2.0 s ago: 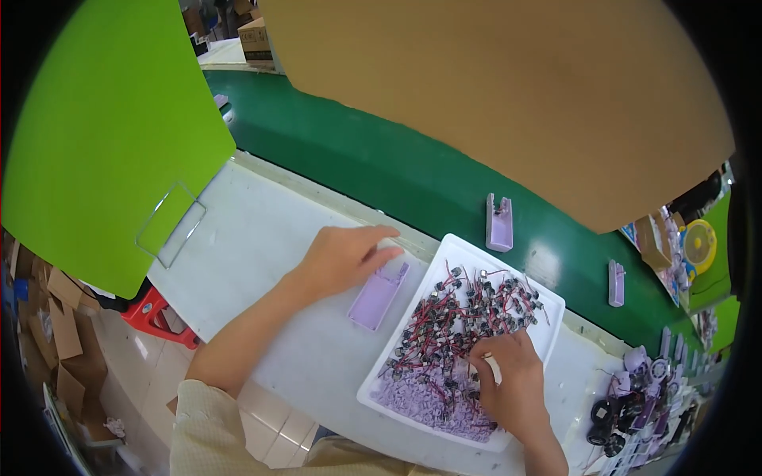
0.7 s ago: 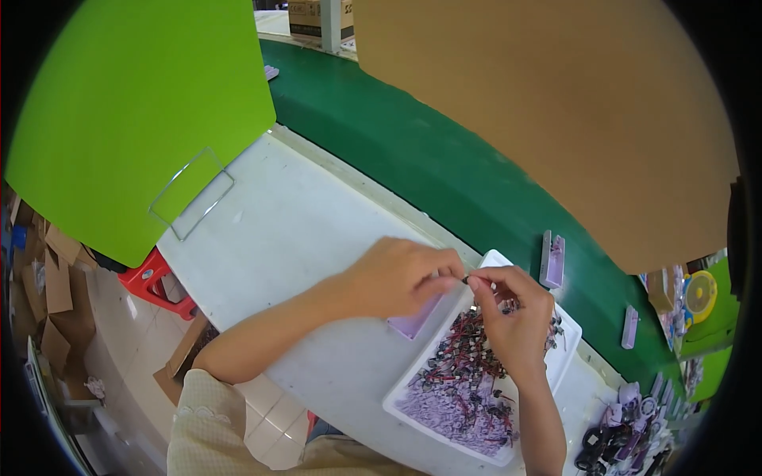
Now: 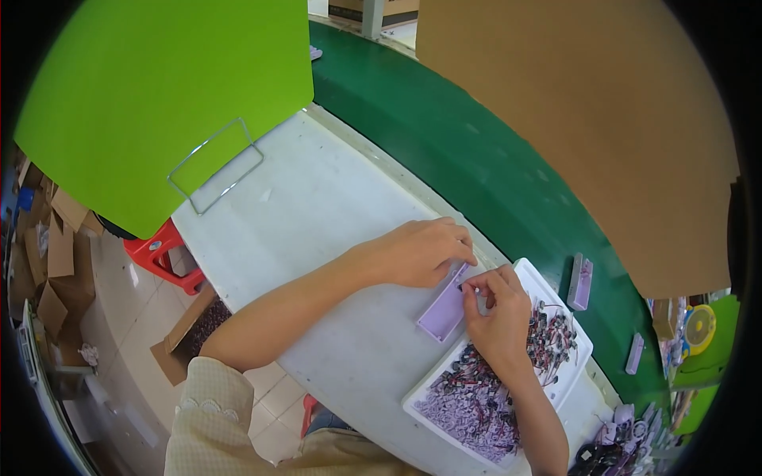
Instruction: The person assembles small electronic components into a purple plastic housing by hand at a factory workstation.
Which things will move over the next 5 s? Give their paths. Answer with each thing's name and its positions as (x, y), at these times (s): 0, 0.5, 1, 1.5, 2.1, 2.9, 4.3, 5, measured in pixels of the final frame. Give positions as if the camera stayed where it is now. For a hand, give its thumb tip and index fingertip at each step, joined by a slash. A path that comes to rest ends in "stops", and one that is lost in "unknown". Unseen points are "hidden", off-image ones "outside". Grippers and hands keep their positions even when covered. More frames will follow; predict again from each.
purple plastic housing: (446, 306) (449, 313) (450, 313) (447, 316) (451, 295) (535, 241) (577, 295) (577, 295)
purple plastic housing: (314, 54) (314, 54) (314, 54) (314, 54) (314, 54) (314, 54) (467, 268) (490, 296)
small black component with red wires: (461, 287) (460, 287) (463, 285) (458, 282) (449, 278) (534, 226) (580, 284) (580, 284)
small black component with red wires: hidden hidden hidden hidden (538, 359) (540, 385) (556, 383) (493, 274)
left hand: (442, 267)/(466, 262) (455, 275)/(461, 265) (458, 278)/(463, 265) (451, 310)/(478, 259) (402, 324)/(478, 246) (519, 263)/(540, 196) (427, 289)/(412, 288) (445, 327)/(482, 227)
right hand: (467, 292)/(472, 289) (469, 297)/(471, 290) (468, 294)/(471, 286) (465, 300)/(468, 290) (540, 374)/(554, 352) (545, 396)/(551, 391) (570, 379)/(571, 380) (494, 280)/(496, 276)

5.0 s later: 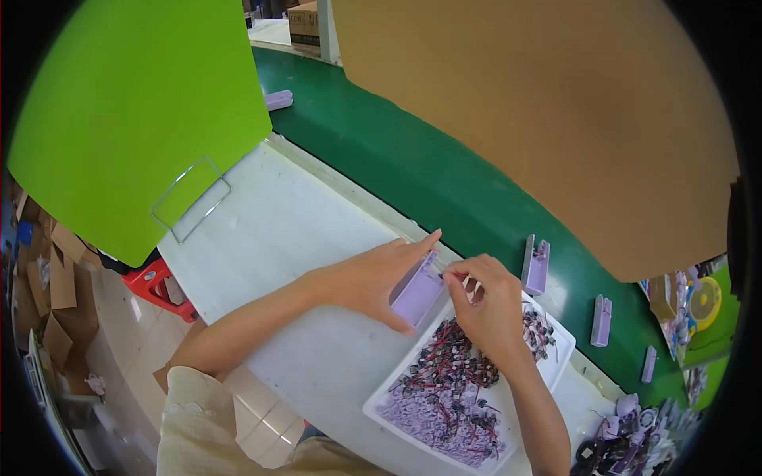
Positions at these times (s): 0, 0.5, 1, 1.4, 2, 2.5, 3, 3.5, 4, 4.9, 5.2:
purple plastic housing: (418, 293) (410, 287) (411, 290) (439, 287) (529, 238) (572, 275) stops
purple plastic housing: hidden (600, 408) (600, 408) (600, 408) (600, 408) (584, 406) (582, 399) (558, 411) (542, 406) (531, 404) (517, 398)
small black component with red wires: (442, 275) (432, 273) (432, 274) (461, 259) (523, 223) (557, 243) stops
small black component with red wires: hidden hidden hidden hidden hidden hidden (576, 397) (568, 396) (555, 391) (548, 391) (539, 393)
left hand: (406, 332)/(434, 231) (415, 331)/(436, 226) (416, 334)/(437, 230) (399, 332)/(427, 229) (418, 222)/(420, 143) (422, 207)/(434, 144) (431, 311)/(453, 289) (551, 438)/(554, 412) (538, 424)/(544, 401) (533, 401)/(529, 401) (525, 390)/(517, 388)
right hand: (449, 281)/(451, 277) (443, 278)/(445, 271) (443, 278)/(445, 271) (428, 290)/(429, 270) (574, 390)/(579, 378) (600, 393)/(593, 380) (606, 400)/(604, 391) (561, 437)/(575, 416) (542, 434)/(561, 411) (509, 449)/(566, 409) (524, 444)/(574, 407)

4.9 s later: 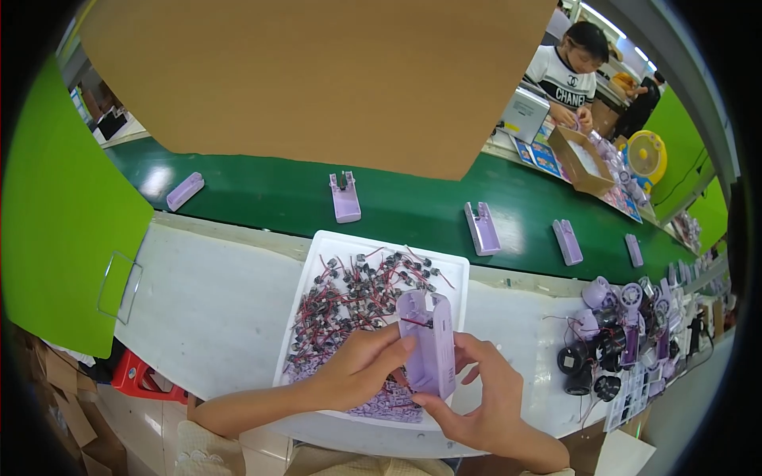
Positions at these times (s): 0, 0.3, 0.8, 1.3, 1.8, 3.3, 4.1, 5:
purple plastic housing: (427, 343) (405, 343) (401, 339) (394, 332) (394, 323) (85, 351) hidden hidden
small black component with red wires: (426, 324) (417, 329) (409, 338) (394, 331) (402, 329) (400, 333) (397, 332) (399, 341)
left hand: (411, 340)/(423, 341) (392, 332)/(391, 333) (381, 348)/(385, 308) (360, 346)/(364, 306) (359, 343)/(358, 301) (77, 352)/(83, 350) (81, 321)/(85, 318) (83, 326)/(85, 325)
right hand: (412, 397)/(452, 336) (427, 387)/(459, 331) (413, 346)/(416, 333) (401, 338)/(400, 334) (403, 334)/(401, 332) (416, 336)/(408, 330) (412, 334)/(406, 329) (413, 341)/(409, 337)

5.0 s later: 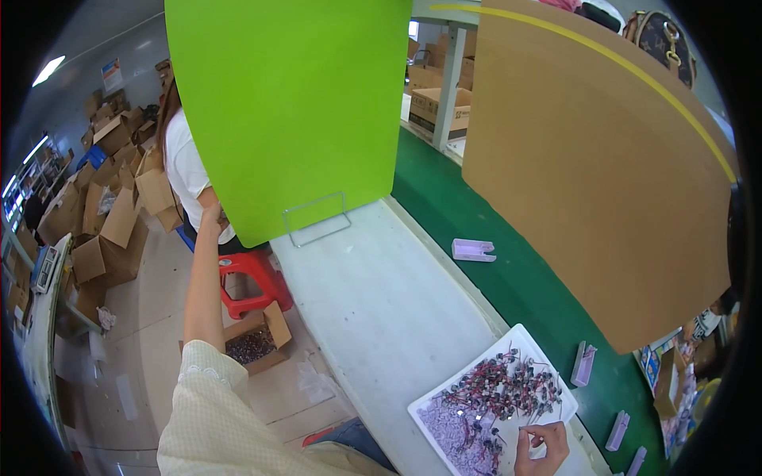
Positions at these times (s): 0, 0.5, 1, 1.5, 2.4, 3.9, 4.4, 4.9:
purple plastic housing: (473, 250) (473, 250) (473, 250) (473, 250) (473, 250) (522, 356) (495, 318) (484, 318)
small black component with red wires: (520, 427) (520, 428) (516, 427) (512, 426) outside (514, 445) (509, 325) (488, 331)
left hand: (225, 196)/(228, 197) (221, 195)/(224, 199) (221, 193)/(226, 192) (185, 214)/(185, 206) (503, 323)/(498, 324) (500, 362)/(524, 328) (483, 338)/(485, 307) (476, 360)/(456, 337)
right hand: (527, 432)/(530, 428) (526, 433)/(530, 429) (516, 435)/(522, 431) (512, 435)/(518, 429) outside (512, 451)/(520, 446) (513, 328)/(514, 324) (492, 335)/(495, 328)

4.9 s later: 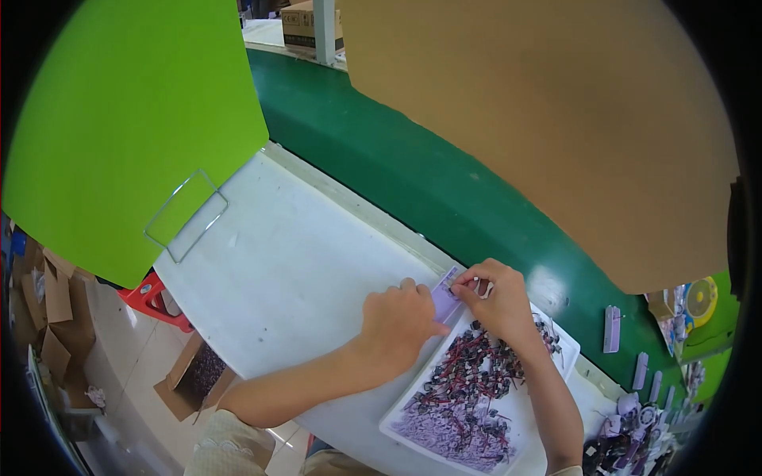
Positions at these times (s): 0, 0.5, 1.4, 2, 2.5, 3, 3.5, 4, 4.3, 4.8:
purple plastic housing: (443, 297) (447, 298) (443, 297) (450, 293) (452, 294) (450, 295) (455, 285) (444, 264) (499, 213) (518, 234)
small black component with red wires: (451, 287) (450, 289) (448, 288) (455, 286) (456, 287) (453, 288) (473, 257) (489, 229) (497, 214) (527, 224)
left hand: (446, 331)/(411, 308) (442, 328)/(418, 302) (444, 327)/(417, 306) (448, 328)/(421, 308) (447, 327)/(424, 310) (449, 329)/(424, 310) (450, 330)/(438, 299) (438, 292)/(422, 247) (491, 233)/(474, 211) (507, 228)/(493, 210)
right hand: (458, 290)/(459, 281) (456, 292)/(458, 285) (459, 291)/(461, 286) (465, 289)/(465, 283) (464, 286)/(466, 283) (460, 290)/(464, 287) (460, 293)/(463, 288) (511, 331)/(516, 323) (559, 404)/(562, 400) (562, 428)/(565, 420)

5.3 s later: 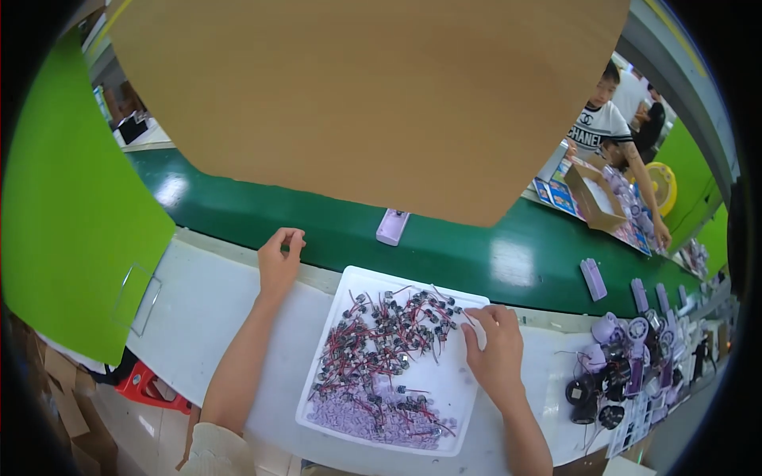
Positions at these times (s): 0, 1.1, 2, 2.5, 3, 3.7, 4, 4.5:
small black component with red wires: hidden hidden hidden (424, 334) (438, 337) (451, 339) stops
left hand: (296, 232)/(298, 234) (290, 235)/(293, 239) (287, 237)/(290, 241) (292, 240)/(293, 243) (295, 242)/(297, 244) (310, 241)/(309, 245) stops
right hand: (468, 330)/(469, 314) (449, 333)/(447, 323) (442, 331)/(439, 316) (439, 344)/(429, 334) (439, 345)/(443, 328) (458, 343)/(463, 333) (472, 328)/(474, 318) (485, 325)/(483, 320)

